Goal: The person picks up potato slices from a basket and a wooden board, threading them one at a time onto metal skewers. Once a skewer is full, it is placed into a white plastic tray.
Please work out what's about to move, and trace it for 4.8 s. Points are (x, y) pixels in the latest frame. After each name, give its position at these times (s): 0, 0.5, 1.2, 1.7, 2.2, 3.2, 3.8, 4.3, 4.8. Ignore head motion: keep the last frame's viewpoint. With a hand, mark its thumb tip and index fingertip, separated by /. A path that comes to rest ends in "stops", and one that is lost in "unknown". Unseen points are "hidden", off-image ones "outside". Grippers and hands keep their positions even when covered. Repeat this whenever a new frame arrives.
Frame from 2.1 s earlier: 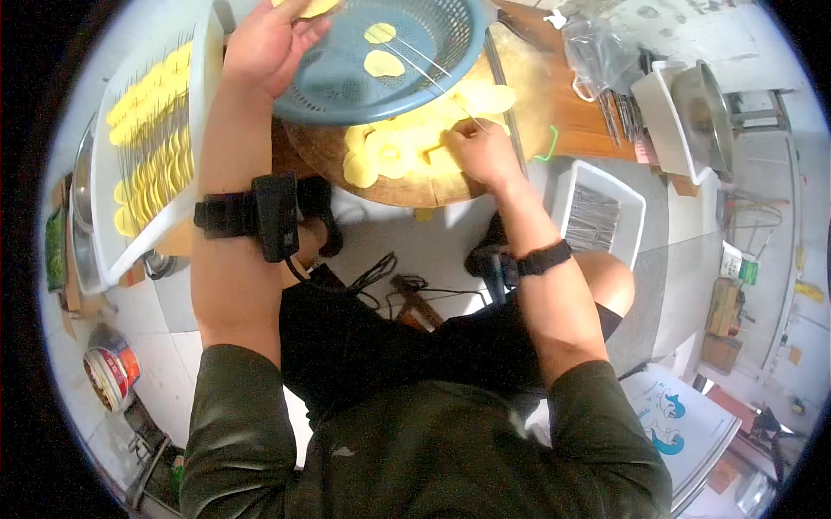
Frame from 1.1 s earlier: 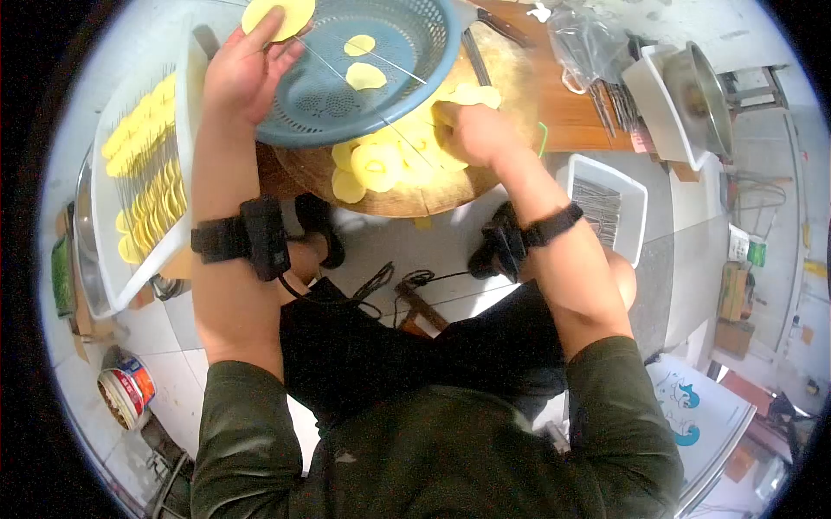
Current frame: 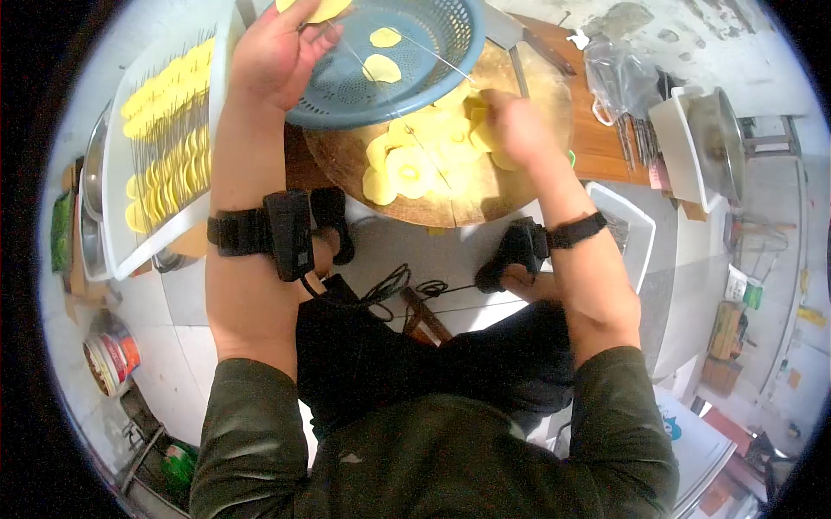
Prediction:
round potato slice: (318, 8) (322, 11) (332, 2) (330, 2) outside (381, 10) (403, 24) (450, 48) (457, 54)
angular potato slice: hidden hidden hidden (500, 91) (511, 100) (518, 130) (515, 67) (489, 67) (479, 67)
pair of metal skewers: (410, 88) (409, 88) (412, 84) (411, 83) (415, 84) (437, 96) (457, 99) (474, 113) (468, 114)
left hand: outside outside outside outside outside (380, 4)/(391, 4) (408, 19)/(415, 18) (464, 52)/(468, 49) (467, 56)/(472, 51)
right hand: (487, 111)/(485, 99) (504, 109)/(506, 97) (445, 106)/(467, 102) (501, 98)/(502, 94) (505, 101)/(511, 88) (526, 127)/(521, 112) (534, 76)/(521, 49) (498, 68)/(495, 58) (471, 99)/(469, 100)

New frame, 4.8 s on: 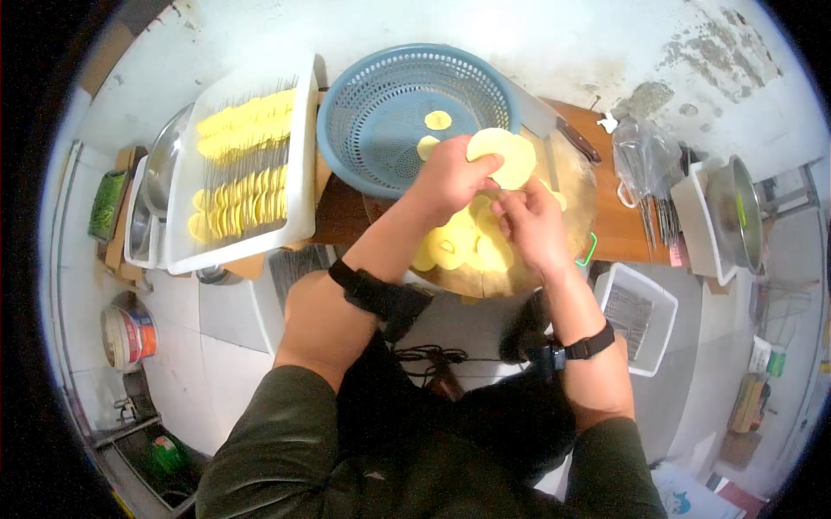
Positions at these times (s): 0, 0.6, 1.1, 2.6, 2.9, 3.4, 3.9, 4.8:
round potato slice: (493, 151) (496, 154) (507, 182) (516, 190) (512, 180) (519, 204) (528, 213) (373, 88)
angular potato slice: (510, 162) (507, 149) (523, 168) (538, 162) (554, 163) (548, 183) (539, 191) (360, 70)
pair of metal skewers: (500, 201) (555, 188) (557, 191) (569, 187) (588, 188) (581, 169) (569, 181) (549, 179)
left hand: (501, 153)/(506, 148) (493, 140)/(498, 139) (517, 181)/(517, 164) (524, 180)/(531, 158) (508, 169)/(513, 160) (516, 191)/(524, 170) (535, 198)/(532, 196) (365, 72)/(376, 68)
right hand: (503, 189)/(502, 189) (540, 185)/(542, 177) (539, 172)/(538, 174) (544, 167)/(538, 167) (562, 168)/(554, 172) (557, 182)/(553, 177) (549, 193)/(547, 191) (535, 184)/(537, 191)

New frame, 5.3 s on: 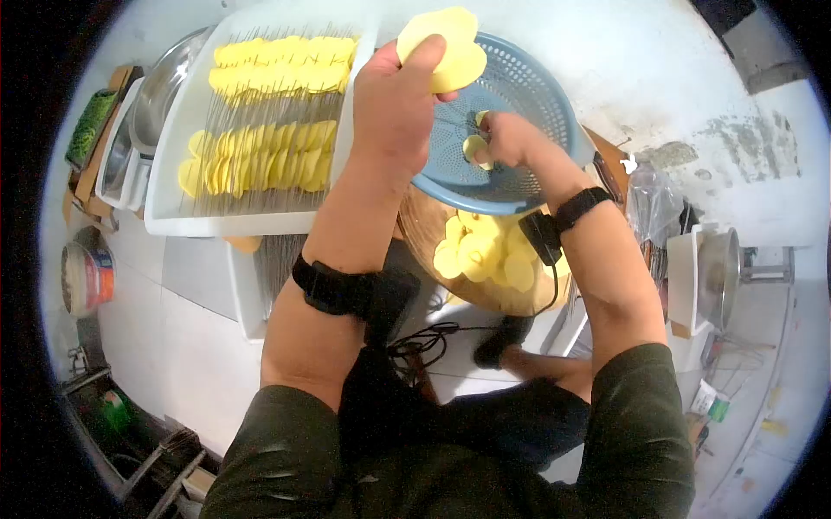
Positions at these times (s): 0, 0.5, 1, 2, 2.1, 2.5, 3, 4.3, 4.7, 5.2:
round potato slice: (451, 62) (447, 63) (502, 109) (544, 178) (551, 193) (570, 212) hidden hidden hidden hidden
angular potato slice: (438, 34) (436, 33) (503, 81) (561, 162) (569, 183) (578, 191) hidden hidden hidden hidden
oval potato slice: (475, 151) (488, 127) (554, 125) (604, 214) (605, 215) (588, 224) (587, 205) (565, 145) (572, 147) (570, 149)
pair of metal skewers: (595, 203) (591, 181) (586, 156) (627, 224) (628, 225) (617, 224) (622, 218) (580, 239) stops
left hand: (436, 38)/(447, 39) (435, 37)/(447, 37) (505, 83)/(502, 89) (557, 161)/(547, 159) (563, 180)/(549, 173) (590, 202)/(572, 192) (590, 202)/(587, 196) (566, 134)/(569, 134) (571, 136)/(575, 139) (576, 147)/(573, 137)
right hand: (478, 154)/(485, 132) (502, 124)/(502, 119) (569, 127)/(562, 131) (617, 223)/(611, 220) (618, 224)/(612, 222) (606, 228)/(599, 225) (599, 225)/(599, 216) (580, 265)/(574, 261) stops

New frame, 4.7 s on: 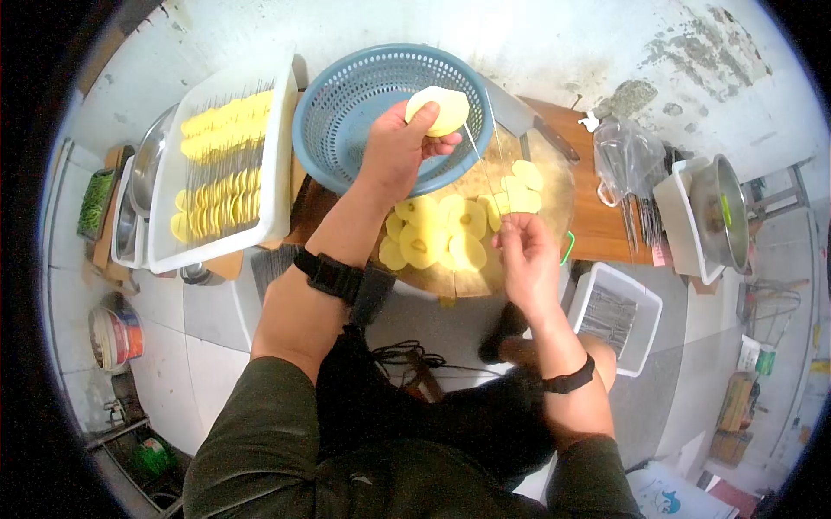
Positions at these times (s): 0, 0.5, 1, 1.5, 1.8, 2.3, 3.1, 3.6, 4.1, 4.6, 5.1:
round potato slice: hidden hidden hidden hidden hidden hidden (476, 142) (427, 104) (430, 108) (431, 111) (449, 124)
oval potato slice: (439, 110) (438, 113) (437, 113) (435, 115) (437, 120) (446, 120) (465, 153) (468, 174) (466, 181) (462, 182) (462, 171)
left hand: (433, 100)/(448, 103) (440, 108)/(446, 102) (438, 109)/(444, 108) (436, 112)/(441, 110) (440, 117)/(444, 114) (449, 118)/(451, 108) (475, 146)/(475, 144) (428, 103)/(430, 95) (435, 108)/(441, 101) (435, 110)/(441, 105) (453, 124)/(457, 116)
right hand: (506, 223)/(503, 224) (501, 226)/(498, 226) (497, 228)/(495, 228) (491, 228)/(489, 228) (489, 225)/(486, 226) (490, 225)/(486, 228) (495, 207)/(489, 210) (495, 223)/(490, 226) (491, 229)/(487, 230) (490, 231)/(485, 232) (490, 218)/(484, 227)

